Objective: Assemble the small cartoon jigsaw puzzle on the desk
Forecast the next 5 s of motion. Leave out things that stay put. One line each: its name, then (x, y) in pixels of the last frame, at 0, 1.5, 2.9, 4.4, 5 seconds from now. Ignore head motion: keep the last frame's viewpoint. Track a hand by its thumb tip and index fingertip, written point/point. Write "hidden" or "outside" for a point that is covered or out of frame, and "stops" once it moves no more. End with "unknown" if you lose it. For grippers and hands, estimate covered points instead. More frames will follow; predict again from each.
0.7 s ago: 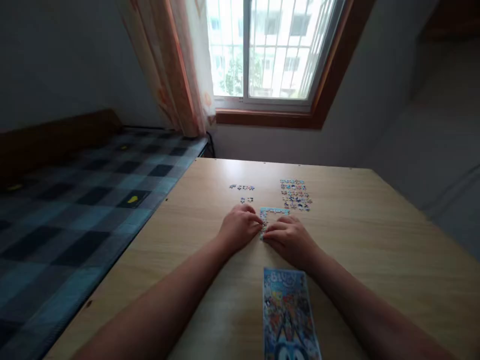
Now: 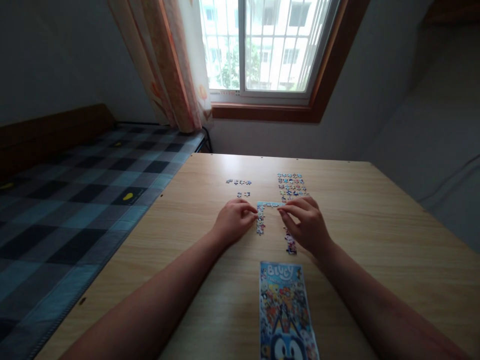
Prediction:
small jigsaw edge piece: (240, 194) (240, 194) (231, 204) (263, 217) (266, 219)
left hand: (257, 215)/(258, 215) (229, 191)/(221, 204) (230, 206)/(231, 205) (266, 213)/(263, 210) (268, 217)/(264, 211)
right hand: (281, 211)/(278, 212) (315, 192)/(310, 193) (310, 192)/(304, 193) (269, 223)/(267, 224) (274, 222)/(269, 225)

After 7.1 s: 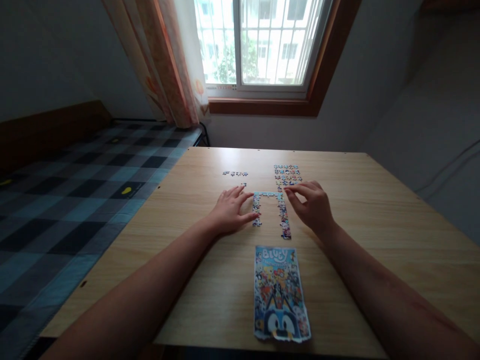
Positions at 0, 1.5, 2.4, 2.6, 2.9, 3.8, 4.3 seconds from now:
small dark blue jigsaw piece: (245, 174) (245, 174) (245, 174) (245, 174) (245, 174) (247, 171) (264, 205)
left hand: (257, 216)/(254, 196) (223, 184)/(227, 196) (225, 194)/(221, 199) (229, 190)/(225, 200) (238, 172)/(235, 174) (243, 174)/(243, 171) (265, 209)/(256, 211)
right hand: (287, 191)/(284, 192) (326, 180)/(316, 185) (311, 180)/(302, 187) (310, 181)/(301, 188) (313, 180)/(303, 186) (314, 177)/(303, 185) (276, 202)/(273, 202)

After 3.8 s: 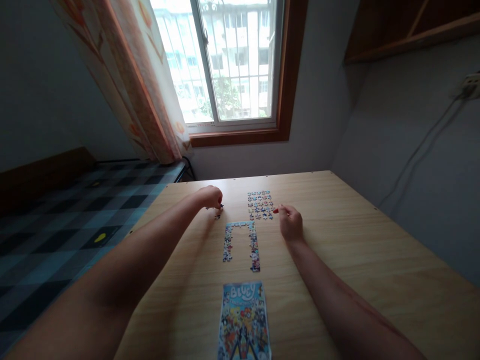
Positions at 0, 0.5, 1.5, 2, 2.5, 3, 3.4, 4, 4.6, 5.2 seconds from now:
small dark blue jigsaw piece: (221, 206) (230, 243) (223, 263) (225, 265) (225, 265) (225, 269) stops
left hand: (219, 208)/(219, 205) (233, 246)/(228, 248) (222, 246)/(224, 248) (228, 255)/(231, 255) (228, 255)/(230, 257) (230, 255)/(232, 254) (232, 259)/(233, 248) (192, 222)/(189, 235) (192, 226)/(191, 220) (208, 216)/(208, 208)
right hand: (281, 205)/(274, 213) (241, 238)/(239, 238) (230, 264)/(229, 268) (228, 267)/(229, 273) (229, 267)/(229, 273) (234, 258)/(230, 260) (251, 231)/(248, 233) (301, 203)/(298, 202) (288, 205)/(288, 208) (286, 204)/(285, 210)

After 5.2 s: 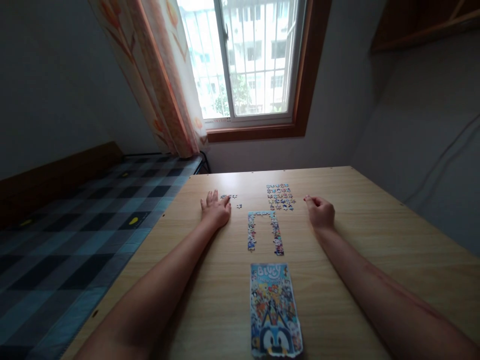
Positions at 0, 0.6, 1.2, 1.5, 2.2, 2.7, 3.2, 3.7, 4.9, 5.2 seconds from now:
small blue jigsaw corner piece: (229, 197) (231, 208) (233, 222) (230, 228) (251, 239) (251, 252) stops
left hand: (229, 204)/(229, 197) (230, 215)/(230, 216) (232, 222)/(235, 224) (227, 227)/(230, 232) (253, 242)/(253, 240) (247, 236)/(247, 219) (252, 243)/(250, 219) (251, 239)/(250, 220) stops
right hand: (307, 195)/(305, 201) (307, 195)/(304, 201) (297, 201)/(296, 207) (276, 220)/(276, 225) (256, 245)/(251, 246) (254, 253)/(251, 257) (255, 255)/(253, 260) (260, 243)/(258, 247) (269, 230)/(268, 234) (280, 215)/(278, 217)

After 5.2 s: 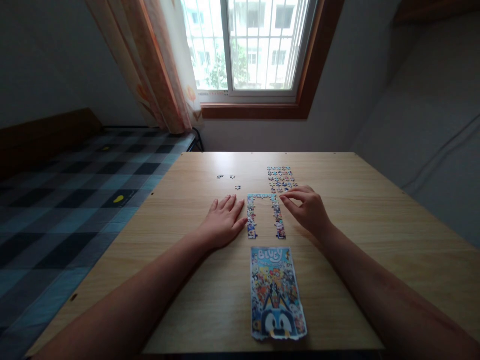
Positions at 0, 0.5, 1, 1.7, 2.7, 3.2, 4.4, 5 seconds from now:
small jigsaw edge piece: (238, 187) (238, 187) (238, 187) (238, 187) (239, 189) (237, 190) (253, 202) (262, 213)
left hand: (247, 219)/(244, 202) (250, 218)/(246, 201) (235, 206)/(226, 190) (225, 199)/(220, 189) (240, 191)/(238, 191) (238, 191)/(238, 191) (254, 203)/(253, 201) (260, 210)/(260, 210)
right hand: (282, 198)/(280, 200) (291, 190)/(289, 192) (301, 185)/(299, 186) (295, 187)/(291, 190) (295, 185)/(292, 189) (294, 186)/(290, 190) (266, 216)/(261, 214) (267, 220)/(261, 221)

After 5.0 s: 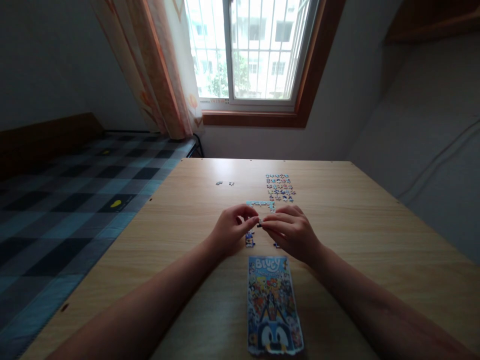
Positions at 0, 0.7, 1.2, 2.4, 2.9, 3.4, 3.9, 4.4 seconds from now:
small jigsaw edge piece: (260, 221) (255, 244) stops
small dark jigsaw piece: (219, 183) (219, 183) (219, 183) (219, 183) (222, 183) (222, 187) (252, 216) (259, 231)
left hand: (258, 219)/(258, 218) (248, 240)/(260, 210) (248, 240)/(260, 210) (225, 194)/(214, 185) (220, 183)/(218, 184) (223, 188)/(220, 187) (251, 212)/(244, 212) (260, 227)/(251, 230)
right hand: (265, 228)/(259, 229) (259, 247)/(257, 251) (259, 247)/(257, 252) (307, 192)/(303, 193) (305, 192)/(300, 192) (301, 192)/(296, 193) (278, 212)/(273, 213) (259, 236)/(254, 237)

